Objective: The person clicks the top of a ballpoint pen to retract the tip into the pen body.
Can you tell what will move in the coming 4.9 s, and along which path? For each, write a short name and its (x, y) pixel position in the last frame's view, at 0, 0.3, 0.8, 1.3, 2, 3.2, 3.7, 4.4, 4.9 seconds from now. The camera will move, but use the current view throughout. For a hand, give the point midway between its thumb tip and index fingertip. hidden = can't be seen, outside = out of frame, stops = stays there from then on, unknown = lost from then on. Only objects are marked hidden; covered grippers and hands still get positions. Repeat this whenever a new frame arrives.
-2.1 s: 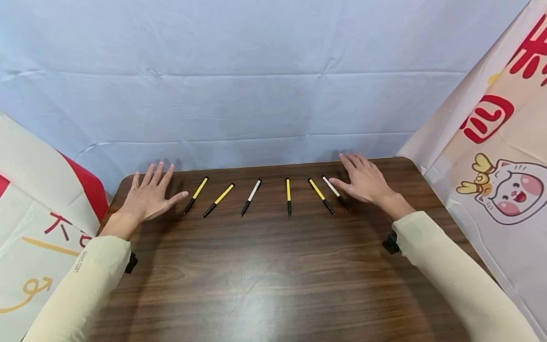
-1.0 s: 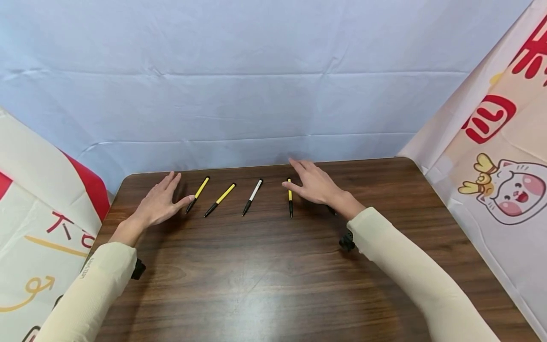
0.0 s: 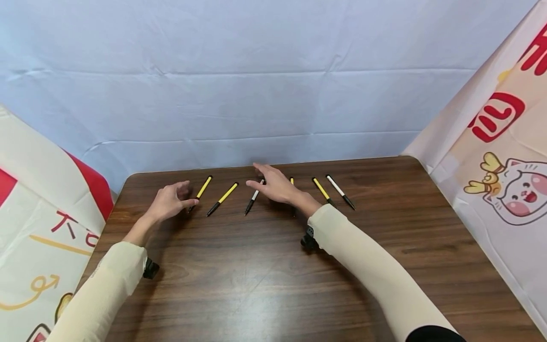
left hand: (200, 190) (201, 192) (205, 193) (207, 194) (205, 194) (211, 194) (215, 195) (219, 196) (219, 198)
right hand: (257, 173) (246, 171) (233, 164) (226, 165) (223, 169) (218, 170) stops

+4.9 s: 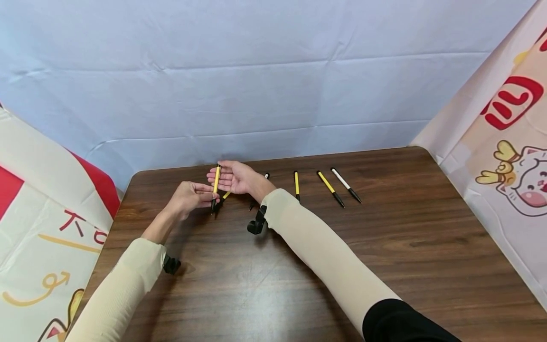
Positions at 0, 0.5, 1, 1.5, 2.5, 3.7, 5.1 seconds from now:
yellow ballpoint pen: (215, 188) (216, 188) (217, 189) (214, 192) (200, 211) (187, 233) (186, 236)
left hand: (223, 193) (222, 193) (223, 195) (221, 197) (207, 215) (195, 236) (193, 241)
right hand: (220, 166) (221, 165) (222, 167) (220, 168) (211, 182) (199, 206) (201, 213)

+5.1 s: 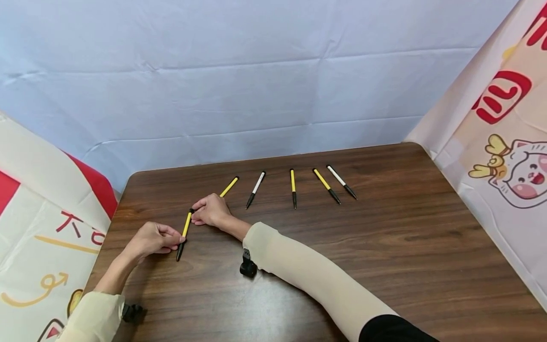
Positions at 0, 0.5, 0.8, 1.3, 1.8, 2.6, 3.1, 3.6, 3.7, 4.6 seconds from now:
left hand: (190, 240) (188, 234) (186, 219) (191, 204) (201, 195) (218, 193) (224, 197) (227, 199) stops
right hand: (198, 212) (198, 210) (205, 200) (224, 182) (240, 169) (244, 172) (243, 174) stops

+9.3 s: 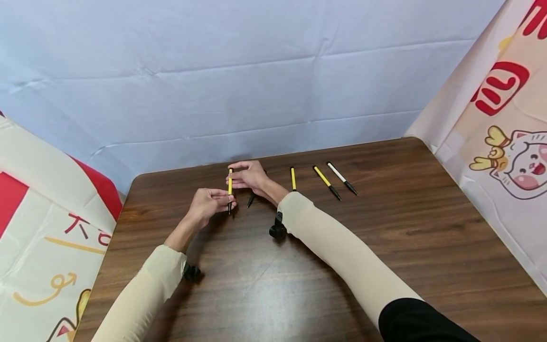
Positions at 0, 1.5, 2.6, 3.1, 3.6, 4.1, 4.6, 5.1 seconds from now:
yellow ballpoint pen: (230, 191) (221, 207) (212, 227) (211, 229) stops
left hand: (239, 197) (229, 215) (220, 237) (218, 238) (218, 239) (216, 239) (215, 236) (215, 228)
right hand: (235, 171) (227, 187) (218, 206) (219, 208) (218, 209) (219, 210) (219, 209) (221, 204)

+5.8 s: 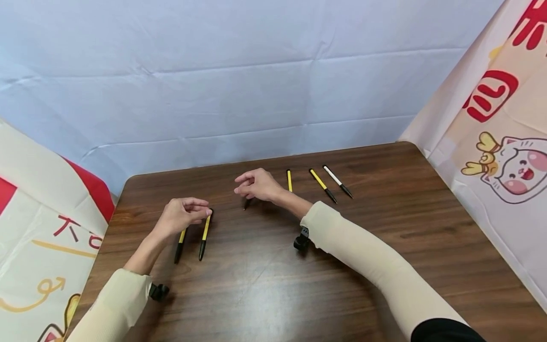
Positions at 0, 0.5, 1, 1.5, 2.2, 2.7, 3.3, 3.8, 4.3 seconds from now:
white ballpoint pen: (247, 203) (247, 203) (247, 203) (247, 203) (247, 203) (252, 191) stops
left hand: (216, 209) (223, 201) (233, 195) (243, 190) (252, 190) (254, 190) (256, 191) stops
right hand: (241, 187) (257, 177) (267, 171) (270, 169) unknown

